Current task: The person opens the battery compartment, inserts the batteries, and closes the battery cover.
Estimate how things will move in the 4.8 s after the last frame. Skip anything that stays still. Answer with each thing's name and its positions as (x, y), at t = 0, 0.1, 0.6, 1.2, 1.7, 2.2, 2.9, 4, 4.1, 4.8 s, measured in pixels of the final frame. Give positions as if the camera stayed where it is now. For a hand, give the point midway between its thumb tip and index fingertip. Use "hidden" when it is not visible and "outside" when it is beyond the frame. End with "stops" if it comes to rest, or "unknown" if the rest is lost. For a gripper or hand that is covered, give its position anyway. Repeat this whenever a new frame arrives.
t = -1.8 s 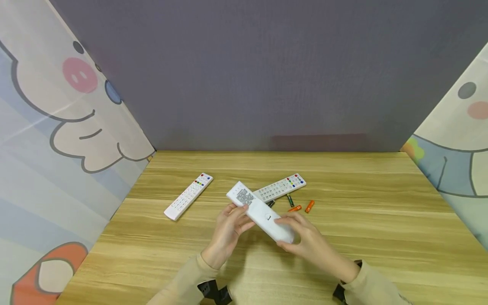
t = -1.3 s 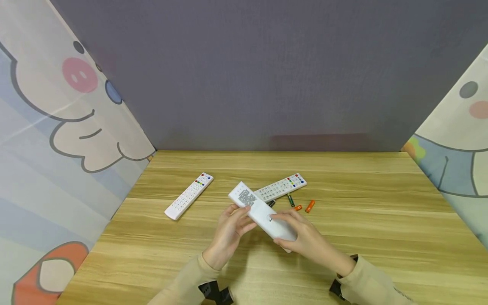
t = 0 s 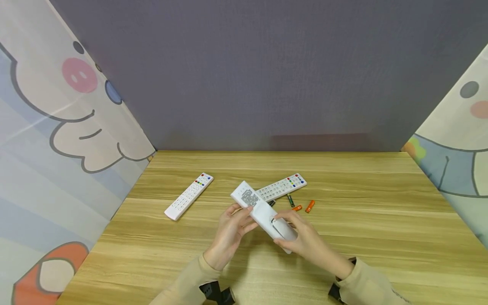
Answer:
white remote with QR code: (264, 214) (264, 214) (263, 215) (261, 215) (260, 216) (254, 216) (245, 215) stops
white battery cover: (284, 229) (285, 229) (286, 225) (286, 223) (291, 219) (308, 214) (326, 217) (329, 221) stops
left hand: (250, 210) (250, 210) (247, 209) (246, 209) (244, 210) (237, 210) (228, 210) stops
right hand: (276, 235) (276, 233) (281, 227) (285, 225) (291, 223) (310, 218) (324, 220) (329, 226) (328, 226) (323, 223)

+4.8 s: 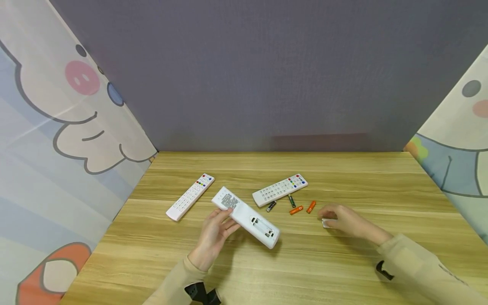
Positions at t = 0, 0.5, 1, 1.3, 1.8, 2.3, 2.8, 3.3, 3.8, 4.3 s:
orange battery: (311, 207) (311, 207) (311, 207) (311, 207) (311, 207) (313, 208) (312, 206) (308, 209) (301, 212) (292, 218)
right hand: (324, 223) (321, 215) (317, 208) (315, 207) (314, 210) (315, 213) (315, 212) (310, 215) (302, 219) (294, 223)

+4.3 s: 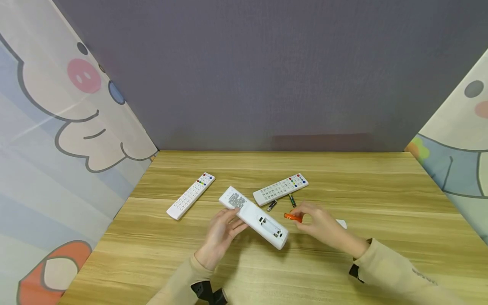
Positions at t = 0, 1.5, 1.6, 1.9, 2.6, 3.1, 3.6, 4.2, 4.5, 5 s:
orange battery: (293, 218) (281, 225) (281, 224) (279, 223) (280, 226) (280, 226) (282, 227) (281, 230) (281, 230) (276, 232)
right hand: (294, 223) (282, 233) (281, 234) (282, 230) (288, 228) (287, 229) (286, 228) (286, 231) (286, 231) (294, 225)

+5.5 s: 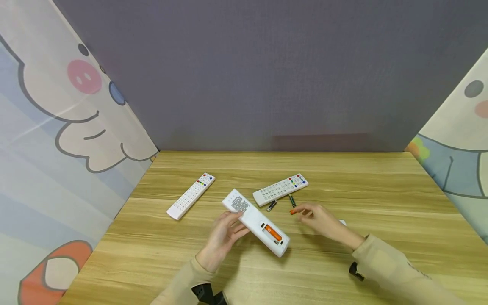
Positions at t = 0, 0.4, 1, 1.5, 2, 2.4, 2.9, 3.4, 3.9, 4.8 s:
orange battery: (296, 210) (297, 209) (297, 210) (299, 213) (300, 216) (301, 216) (302, 213) (299, 213) (296, 216) (286, 226)
right hand: (298, 218) (300, 215) (300, 215) (300, 217) (301, 222) (303, 223) (301, 218) (298, 218) (296, 220) (289, 234)

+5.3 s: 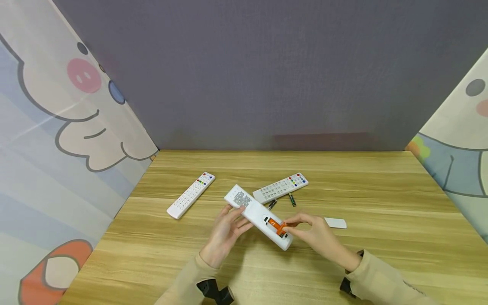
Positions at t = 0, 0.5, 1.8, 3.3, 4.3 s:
orange battery: (275, 225) (279, 227) (280, 235) (278, 231) (272, 229)
orange battery: (282, 229) (280, 233) (277, 236) (275, 234) (269, 232)
right hand: (285, 232) (277, 230) (275, 249) (284, 243) (317, 227)

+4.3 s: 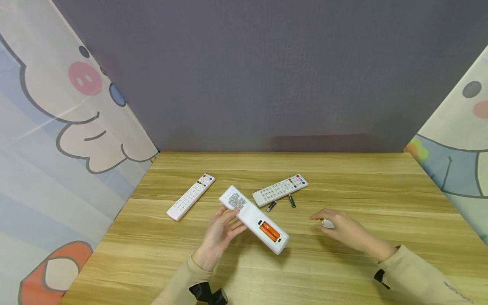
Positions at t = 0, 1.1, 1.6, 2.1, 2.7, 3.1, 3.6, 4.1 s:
white battery cover: (329, 224) (330, 223) (330, 223) (325, 221) (317, 221) (311, 223) (299, 225) (290, 223)
right hand: (317, 227) (327, 227) (328, 228) (322, 224) (315, 224) (309, 224) (298, 225) (289, 225)

